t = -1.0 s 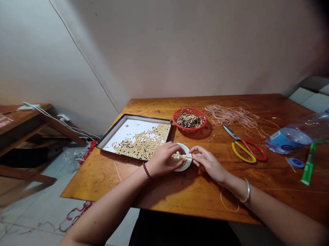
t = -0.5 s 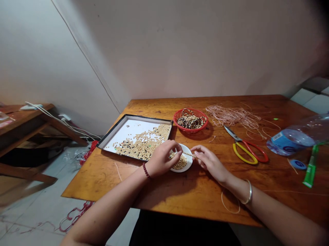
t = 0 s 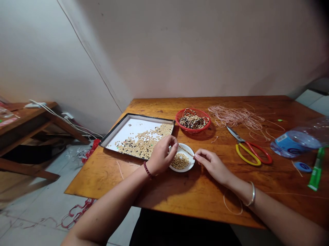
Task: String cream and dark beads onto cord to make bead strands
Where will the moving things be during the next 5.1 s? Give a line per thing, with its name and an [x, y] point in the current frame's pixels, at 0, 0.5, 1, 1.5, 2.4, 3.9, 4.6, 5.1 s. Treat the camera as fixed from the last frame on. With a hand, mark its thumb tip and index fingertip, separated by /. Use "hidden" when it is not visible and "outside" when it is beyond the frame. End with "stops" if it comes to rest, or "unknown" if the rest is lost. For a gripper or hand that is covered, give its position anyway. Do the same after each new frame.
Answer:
cord strung with cream beads: [186, 151] [186, 152] [188, 151] [188, 149] [187, 144] [199, 149] [197, 151] [199, 152]
left hand: [178, 144]/[177, 146] [178, 144]/[178, 147] [190, 157]/[189, 156] [190, 159]/[189, 160] [189, 154]/[188, 154] [188, 159]/[189, 154] [189, 160]/[187, 160] [191, 160]/[190, 160]
right hand: [194, 155]/[196, 162] [192, 160]/[192, 163] [191, 160]/[191, 162] [191, 159]/[188, 161] [196, 154]/[196, 162] [205, 143]/[203, 144] [204, 145]/[202, 146] [202, 148]/[201, 153]

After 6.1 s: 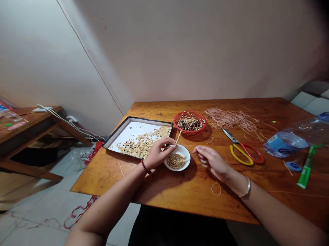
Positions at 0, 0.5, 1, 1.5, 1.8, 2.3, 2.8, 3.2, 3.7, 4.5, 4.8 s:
cord strung with cream beads: [178, 137] [181, 174] [190, 173] [190, 173] [187, 174] [190, 174] [195, 174] [197, 176] [173, 169] [192, 170] [189, 171]
left hand: [176, 146]/[177, 148] [175, 183]/[175, 185] [180, 183]/[181, 184] [179, 183]/[181, 183] [179, 184]/[180, 185] [179, 183]/[182, 183] [184, 183]/[185, 185] [186, 184]/[189, 186] [171, 180]/[172, 180] [183, 179]/[182, 183] [182, 178]/[181, 181]
right hand: [196, 149]/[194, 154] [197, 150]/[197, 153] [194, 159]/[193, 160] [192, 163]/[191, 163] [192, 164]/[191, 165] [193, 163]/[192, 164] [192, 164]/[191, 165] [191, 162]/[190, 164] [197, 153]/[198, 158] [195, 161]/[195, 160] [196, 162]/[195, 162]

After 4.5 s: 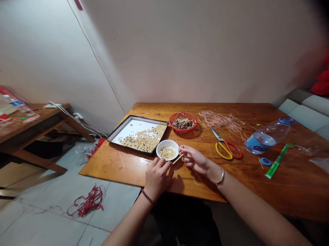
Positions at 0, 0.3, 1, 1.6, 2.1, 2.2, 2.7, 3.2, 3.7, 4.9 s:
cord strung with cream beads: [177, 159] [175, 159] [173, 163] [168, 166] [166, 165] [166, 164] [166, 164] [165, 163] [165, 162] [157, 163]
left hand: [170, 166]/[170, 169] [170, 165]/[169, 168] [165, 171]/[166, 170] [156, 172]/[157, 174] [155, 171]/[156, 172] [155, 170]/[157, 172] [158, 169]/[159, 170] [157, 164]/[157, 165] [157, 162]/[157, 162] [145, 162]/[146, 164]
right hand: [180, 151]/[181, 151] [180, 151]/[180, 152] [180, 149]/[182, 152] [173, 165]/[175, 158] [173, 161]/[173, 164] [173, 161]/[173, 164] [173, 160]/[174, 164] [172, 164]/[173, 167] [172, 162]/[173, 165] [172, 165]/[173, 167]

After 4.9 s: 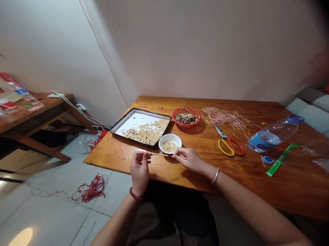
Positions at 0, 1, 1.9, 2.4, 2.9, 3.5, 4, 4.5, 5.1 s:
cord strung with cream beads: [159, 154] [158, 154] [163, 156] [169, 157] [172, 162] [176, 162] [173, 157] [170, 156] [170, 155]
left hand: [148, 153]/[148, 155] [147, 153]/[147, 154] [154, 162]/[159, 160] [149, 164]/[160, 157] [152, 164]/[164, 160] [165, 164]/[175, 159] [164, 162]/[169, 158] [158, 163]/[165, 157] [152, 158]/[156, 156]
right hand: [173, 157]/[174, 160] [173, 158]/[174, 161] [179, 154]/[180, 156] [177, 157]/[177, 159] [191, 136]/[187, 145] [174, 156]/[172, 164] [174, 156]/[176, 163] [176, 151]/[172, 158] [177, 150]/[178, 156]

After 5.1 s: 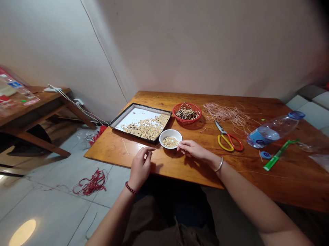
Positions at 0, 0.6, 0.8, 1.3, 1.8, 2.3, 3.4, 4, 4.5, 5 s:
cord strung with cream beads: [170, 150] [173, 150] [174, 150] [174, 150] [174, 149] [174, 149] [183, 155] [201, 163] [202, 165] [205, 155]
left hand: [152, 152]/[156, 151] [153, 153]/[155, 150] [151, 152]/[154, 149] [151, 152]/[152, 148] [149, 152]/[151, 148] [149, 152]/[150, 148] [177, 159]/[178, 157] [152, 157]/[153, 157] [158, 156]/[158, 155] [157, 158]/[159, 157]
right hand: [177, 145]/[178, 151] [181, 147]/[181, 151] [184, 146]/[183, 149] [181, 144]/[183, 149] [181, 143]/[186, 148] [179, 146]/[185, 151] [178, 151]/[181, 156] [183, 140]/[182, 145] [230, 170]/[226, 166] [239, 156]/[240, 157]

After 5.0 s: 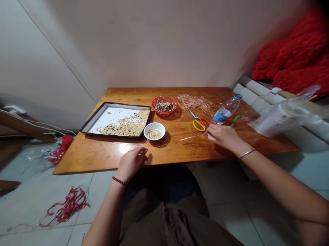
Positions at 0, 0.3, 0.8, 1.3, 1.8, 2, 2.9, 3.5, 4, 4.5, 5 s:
cord strung with cream beads: [186, 139] [194, 142] [180, 130] [177, 128] [179, 129] [180, 127] [182, 126] [182, 125] [179, 124] stops
left hand: [146, 152]/[147, 152] [146, 155]/[146, 156] [155, 159]/[155, 159] [150, 155]/[147, 157] [121, 154]/[120, 156] [118, 157]/[118, 160] [160, 123]/[160, 126] [158, 135]/[154, 133] [156, 131]/[155, 131] [158, 125]/[158, 128] [158, 126]/[158, 127]
right hand: [209, 134]/[210, 134] [216, 121]/[217, 120] [164, 152]/[159, 145] [149, 151]/[152, 159] [158, 121]/[159, 127] [162, 111]/[163, 115] [160, 120]/[159, 122] [159, 121]/[160, 124] [163, 126]/[168, 129] [164, 130]/[167, 132] [164, 130]/[167, 133]

